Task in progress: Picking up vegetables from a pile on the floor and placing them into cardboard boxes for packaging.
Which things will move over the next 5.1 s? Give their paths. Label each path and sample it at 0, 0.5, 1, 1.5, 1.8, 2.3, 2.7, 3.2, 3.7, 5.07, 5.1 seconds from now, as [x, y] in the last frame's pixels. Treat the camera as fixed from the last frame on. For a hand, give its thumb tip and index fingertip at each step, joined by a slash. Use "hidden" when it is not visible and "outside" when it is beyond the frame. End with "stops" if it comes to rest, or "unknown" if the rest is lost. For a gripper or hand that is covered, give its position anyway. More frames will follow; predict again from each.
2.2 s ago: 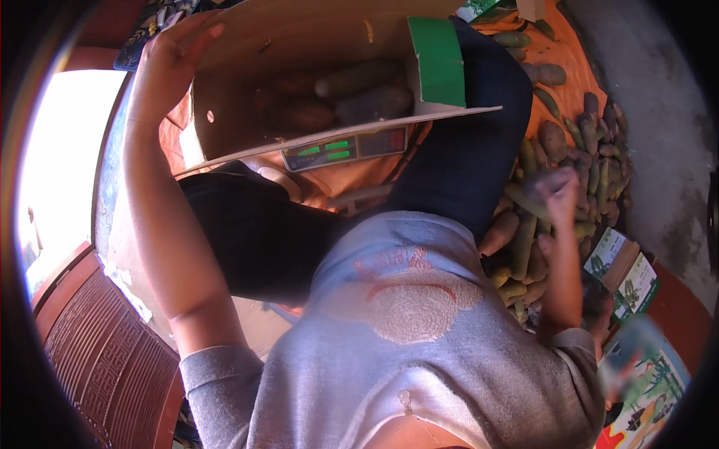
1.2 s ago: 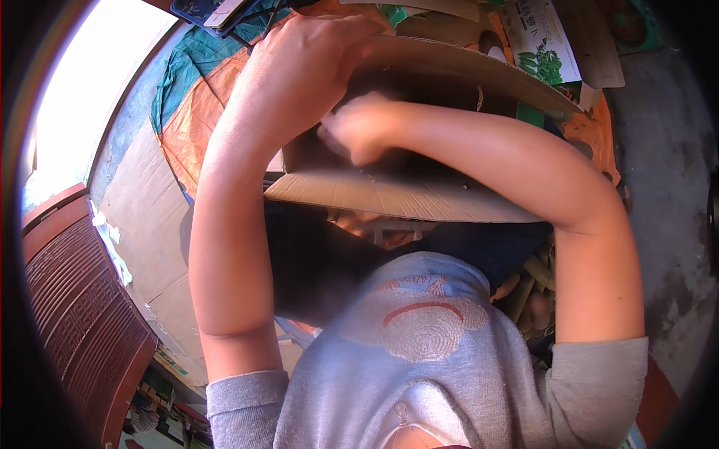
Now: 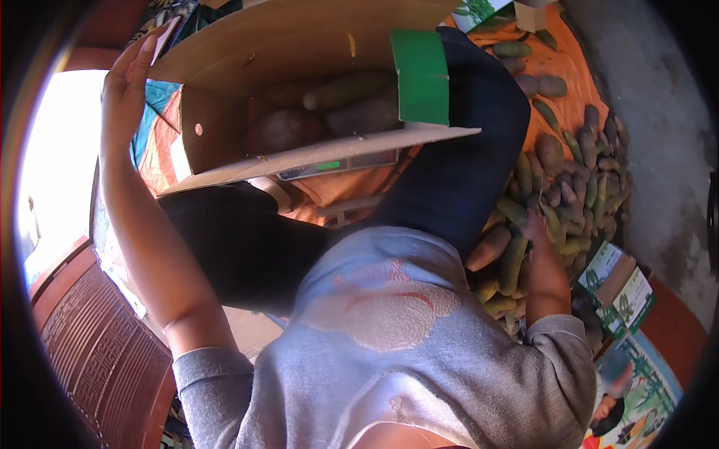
long green radish: [513, 211] [508, 215] [586, 139] [315, 88] [285, 91] [291, 84] stops
long green radish: [512, 264] [512, 264] [512, 264] [512, 264] [512, 264] [512, 264] [512, 264] [520, 241] [538, 228] [334, 111] [334, 111]
left hand: [149, 42]/[157, 30] [124, 56]/[133, 47] [167, 27]/[172, 21] [193, 42]/[203, 24] [190, 47]/[203, 25] [180, 39]/[189, 19] [143, 46]/[149, 27] [149, 41]/[155, 23] [149, 39]/[155, 22] [172, 47]/[177, 35] [175, 40]/[180, 29]
right hand: [522, 223]/[532, 206] [510, 232]/[527, 214] [576, 164]/[594, 152] [330, 97]/[318, 57] [302, 95]/[293, 79] [521, 8]/outside [524, 190]/[526, 181] [509, 247]/[528, 251] [535, 215]/[548, 213] [354, 1]/outside outside

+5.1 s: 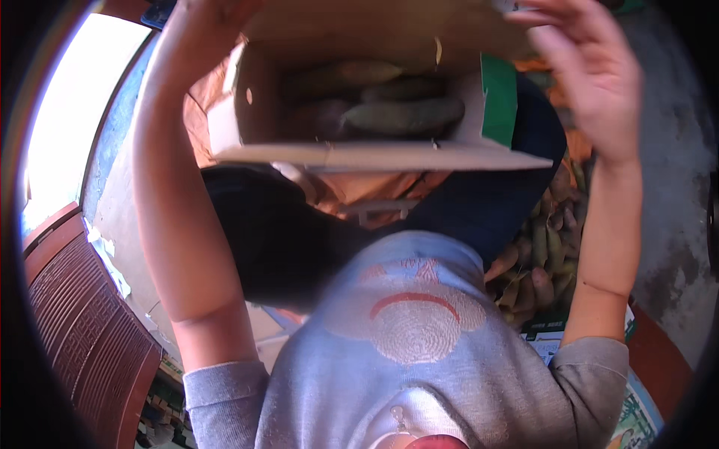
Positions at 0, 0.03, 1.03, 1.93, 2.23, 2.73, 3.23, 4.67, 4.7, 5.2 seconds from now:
cardboard box with green flap: [365, 90] [365, 90] [367, 82] [373, 63] [274, 50] [161, 228] [211, 347] hidden hidden hidden
cardboard box with green flaps and yellow cord: outside outside outside outside outside outside outside [541, 5] [543, 6] [540, 13]
left hand: outside outside outside [261, 9]/[242, 8] [140, 54]/[136, 51] [109, 290]/[105, 288] [164, 369]/[165, 366] outside outside outside
right hand: [526, 40]/outside [578, 52]/[570, 14] [607, 164]/[605, 148] [498, 126]/[492, 119] [361, 26]/[348, 28] [169, 251]/[173, 250] [231, 345]/[230, 343] [552, 33]/[561, 23] [552, 32]/[562, 22] [542, 39]/[548, 37]

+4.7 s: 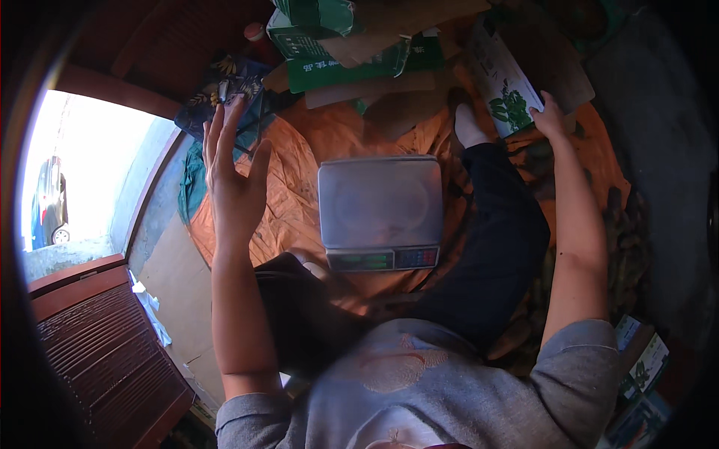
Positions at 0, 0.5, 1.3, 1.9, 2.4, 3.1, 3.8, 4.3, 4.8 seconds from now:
cardboard box with green flaps and yellow cord: [522, 73] [522, 80] [587, 147] [345, 192] [369, 192] [378, 201] [378, 207] stops
left hand: [265, 142]/[243, 103] [271, 136]/[259, 100] [287, 172]/[263, 128] [226, 201]/[221, 175] [271, 188]/[262, 169] [263, 175]/[256, 158] [251, 177]/[248, 161] [256, 172]/[251, 158] [251, 175]/[248, 163]
right hand: [533, 105]/[542, 88] [526, 115]/[532, 109] [640, 239]/[638, 231] [448, 231]/[445, 229] [445, 242]/[444, 239] [558, 252]/[561, 238] [504, 287]/[509, 280] [506, 292]/[515, 278] [508, 309]/[515, 295]

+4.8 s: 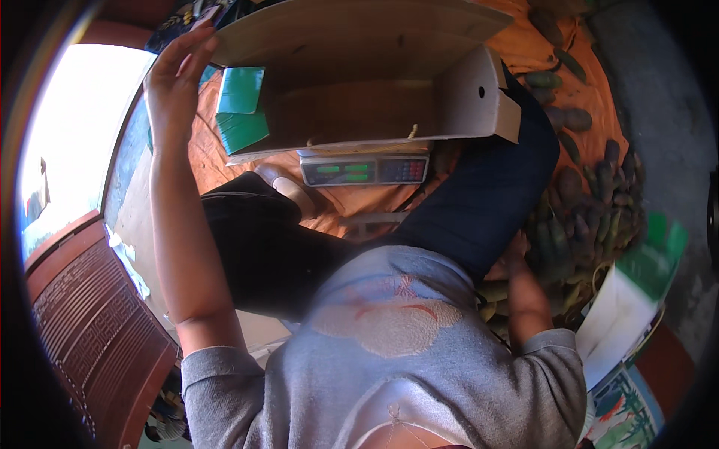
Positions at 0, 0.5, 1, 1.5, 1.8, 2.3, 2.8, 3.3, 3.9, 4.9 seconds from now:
cardboard box with green flaps and yellow cord: [359, 95] [359, 95] [359, 95] [359, 95] [359, 95] [352, 102] [364, 93] [375, 78] [358, 84] [343, 80]
plump brown radish: [497, 267] [509, 264] [475, 75] [320, 117] stops
left hand: [210, 42]/[208, 33] [219, 39]/[220, 25] [226, 37]/[233, 17] [224, 43]/[230, 33] [223, 42]/[226, 30] [236, 43]/[236, 31] [236, 31]/[243, 18] [233, 31]/[237, 21] [237, 59]/[214, 33] [234, 49]/[238, 41]
right hand: [500, 239]/[506, 225] [514, 238]/[538, 221] [474, 119]/[468, 37] [320, 137]/[306, 108] [311, 111]/[299, 88] [572, 171]/[578, 162] [509, 167]/[509, 157] [502, 174]/[503, 165] [531, 187]/[534, 176] [349, 118]/[355, 79]

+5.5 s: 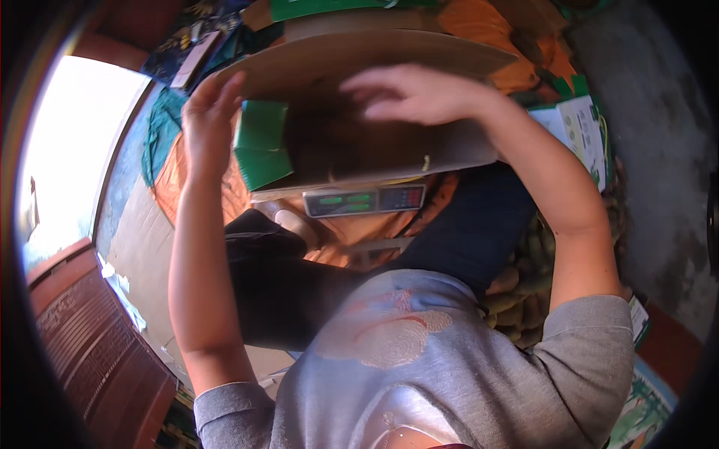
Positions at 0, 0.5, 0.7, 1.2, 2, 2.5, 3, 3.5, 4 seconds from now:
cardboard box with green flaps and yellow cord: [365, 123] [393, 112] [386, 112] [362, 116] [390, 112] [374, 117] stops
oval yellowish-brown radish: [369, 135] [347, 128] stops
large brown radish: hidden hidden hidden [484, 131] [517, 167] [539, 195] [511, 82] [395, 137] [409, 147]
left hand: [237, 79]/[238, 73] [245, 83]/[243, 80] [249, 98]/[242, 95] [238, 103]/[227, 102] [270, 89]/[255, 80] [261, 69]/[241, 23] [280, 57]/[276, 39] [277, 61]/[273, 51] [269, 61]/[272, 46]
right hand: [375, 112]/[351, 89] [548, 156]/[553, 147] [515, 164]/[522, 157] [487, 143]/[500, 132] [496, 169]/[501, 170] [545, 196]/[537, 193] [522, 132]/[505, 53] [407, 160]/[385, 120] [468, 104]/[447, 72]

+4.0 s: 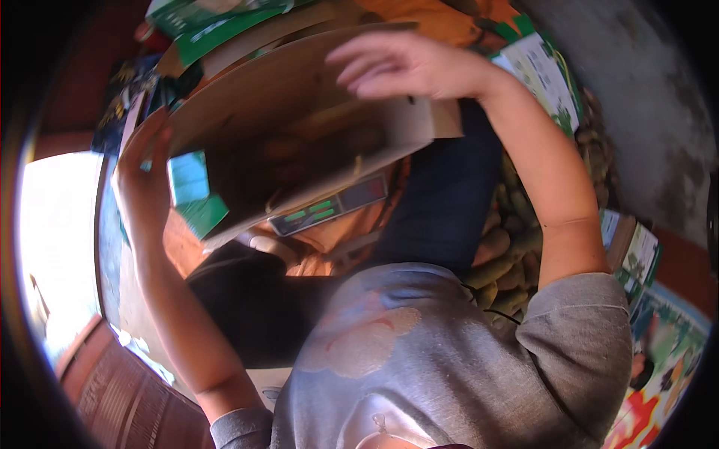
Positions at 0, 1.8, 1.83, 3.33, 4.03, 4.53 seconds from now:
thick green radish: hidden [567, 63] [562, 51] [330, 122] stops
left hand: [167, 127]/[166, 110] [165, 121]/[165, 104] [167, 117]/[168, 101] [147, 136]/[146, 116] [162, 125]/[160, 107] [168, 129]/[169, 109]
right hand: [369, 91]/[340, 63] [557, 85]/[564, 63] [547, 82]/[554, 53] [508, 168]/[509, 160] [463, 215]/[472, 213] [459, 218]/[478, 210]

